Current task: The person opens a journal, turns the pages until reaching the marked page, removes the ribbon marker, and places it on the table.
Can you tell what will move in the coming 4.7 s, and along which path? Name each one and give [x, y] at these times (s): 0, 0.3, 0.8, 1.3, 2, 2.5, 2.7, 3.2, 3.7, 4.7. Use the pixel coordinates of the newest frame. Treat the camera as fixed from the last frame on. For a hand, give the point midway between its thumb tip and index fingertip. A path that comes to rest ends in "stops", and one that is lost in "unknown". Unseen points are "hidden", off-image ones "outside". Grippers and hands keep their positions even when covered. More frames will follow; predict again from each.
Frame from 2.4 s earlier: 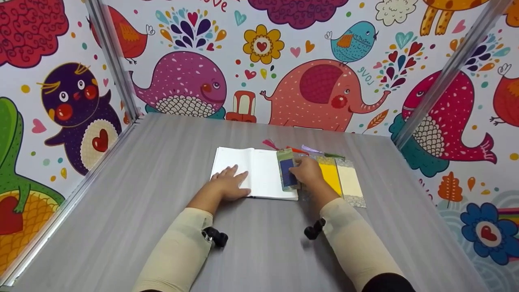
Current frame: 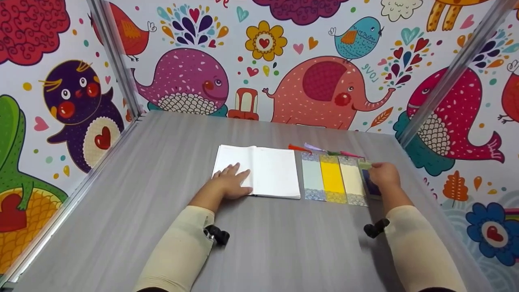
black journal with white pages: [257, 171] [257, 171] [257, 171] [257, 171] [257, 171] [256, 170] [256, 170] [257, 168] [263, 166] [274, 167]
right hand: [369, 171] [351, 164] [313, 161] [282, 174] unknown

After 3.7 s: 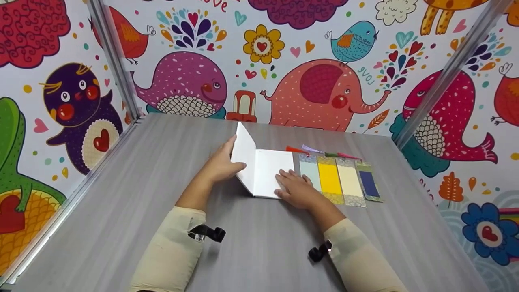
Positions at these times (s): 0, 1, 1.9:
left hand: [239, 153] [270, 160] unknown
right hand: [274, 187] [278, 158] unknown

